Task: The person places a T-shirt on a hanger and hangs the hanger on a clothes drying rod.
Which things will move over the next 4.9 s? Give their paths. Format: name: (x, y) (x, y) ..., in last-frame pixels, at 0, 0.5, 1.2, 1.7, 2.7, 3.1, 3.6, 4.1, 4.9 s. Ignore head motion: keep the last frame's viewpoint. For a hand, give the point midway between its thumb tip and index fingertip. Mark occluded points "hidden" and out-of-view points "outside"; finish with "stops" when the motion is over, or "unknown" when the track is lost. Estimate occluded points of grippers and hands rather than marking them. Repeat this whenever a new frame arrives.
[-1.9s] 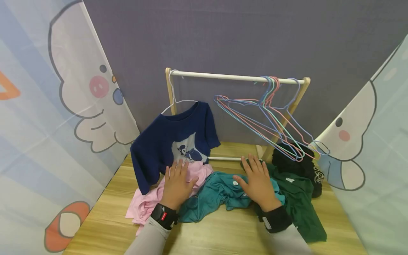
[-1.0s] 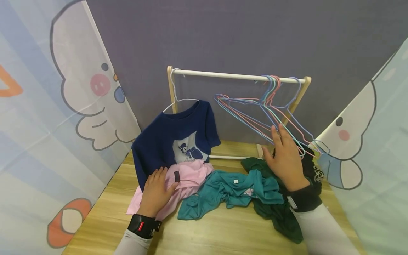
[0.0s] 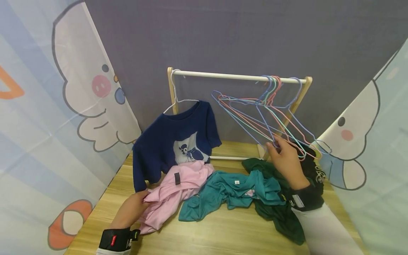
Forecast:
pink T-shirt: (173, 193) (172, 194) (175, 192) (185, 187) (183, 186) (181, 184) (180, 183) (179, 180) (184, 169)
blue wire hanger: (250, 115) (250, 116) (253, 112) (263, 131) (237, 182) (236, 180) (234, 178) (234, 174) (256, 165)
left hand: (148, 204) (149, 201) (161, 179) (183, 165) (170, 160) (172, 162) (174, 166) (173, 163) (194, 149)
right hand: (272, 141) (270, 144) (274, 139) (286, 164) (275, 207) (271, 206) (269, 203) (272, 198) (296, 187)

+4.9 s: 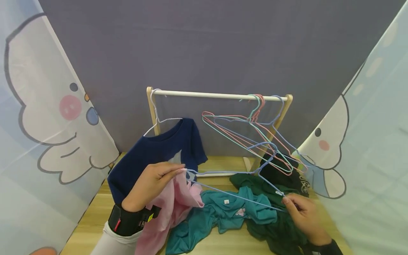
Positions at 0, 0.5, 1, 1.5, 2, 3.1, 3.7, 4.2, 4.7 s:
blue wire hanger: (245, 184) (242, 189) (234, 186) (236, 189) (235, 189) (222, 191) (201, 198) (194, 193) (196, 180)
left hand: (180, 174) (177, 176) (166, 177) (169, 183) (168, 179) (172, 182) (190, 194) (192, 192) (184, 181)
right hand: (287, 204) (281, 214) (273, 213) (277, 210) (275, 211) (259, 211) (236, 216) (231, 206) (219, 199)

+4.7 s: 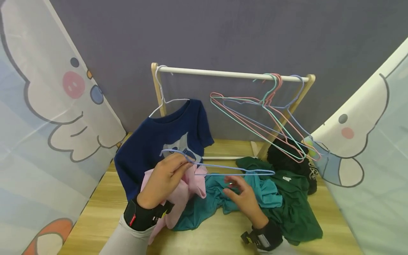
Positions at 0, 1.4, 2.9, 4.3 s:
pink T-shirt: (180, 193) (200, 181) (205, 203) (203, 184)
blue wire hanger: (203, 167) (203, 147) (207, 176) (234, 160)
left hand: (190, 168) (179, 156) (200, 181) (182, 163)
right hand: (225, 186) (251, 162) (245, 174) (256, 175)

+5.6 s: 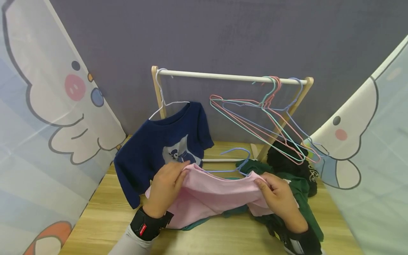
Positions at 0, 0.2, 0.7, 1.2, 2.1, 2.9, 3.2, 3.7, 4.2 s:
pink T-shirt: (207, 197) (207, 201) (207, 198) (207, 189) (205, 196) (198, 202) (201, 198) (202, 197) (204, 201)
blue wire hanger: (233, 173) (228, 176) (220, 172) (203, 157) (205, 170) (208, 181) (222, 178) (236, 180) (232, 179)
left hand: (189, 171) (199, 182) (190, 178) (172, 168) (175, 178) (177, 179) (169, 173) (147, 158) (176, 174)
right hand: (258, 186) (254, 188) (255, 185) (280, 173) (265, 184) (251, 221) (266, 218) (285, 222) (277, 222)

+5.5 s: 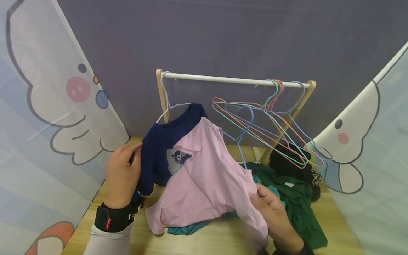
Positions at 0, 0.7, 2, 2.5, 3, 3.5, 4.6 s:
pink T-shirt: (207, 181) (203, 151) (177, 168) (179, 161) (181, 160) (175, 156) (176, 156)
blue wire hanger: (236, 145) (226, 109) (182, 113) (183, 113) (182, 113) (176, 112) (175, 111)
navy printed T-shirt: (163, 147) (160, 150) (156, 145) (155, 137) stops
left hand: (135, 146) (139, 147) (140, 148) (155, 152) (153, 154) (135, 144) (135, 147)
right hand: (250, 196) (227, 161) (166, 151) (186, 150) (260, 128) (286, 131) (282, 140)

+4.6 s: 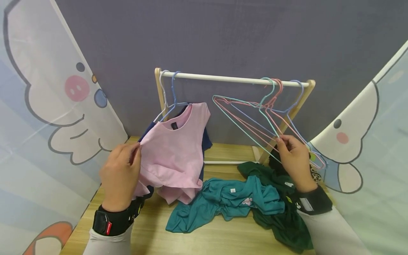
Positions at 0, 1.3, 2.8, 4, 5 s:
mint green wire hanger: (255, 124) (245, 141) (252, 162) (251, 162) (259, 185)
left hand: (133, 146) (136, 149) (217, 200) (209, 172) (191, 163)
right hand: (281, 139) (273, 161) (277, 187) (280, 190) (298, 206)

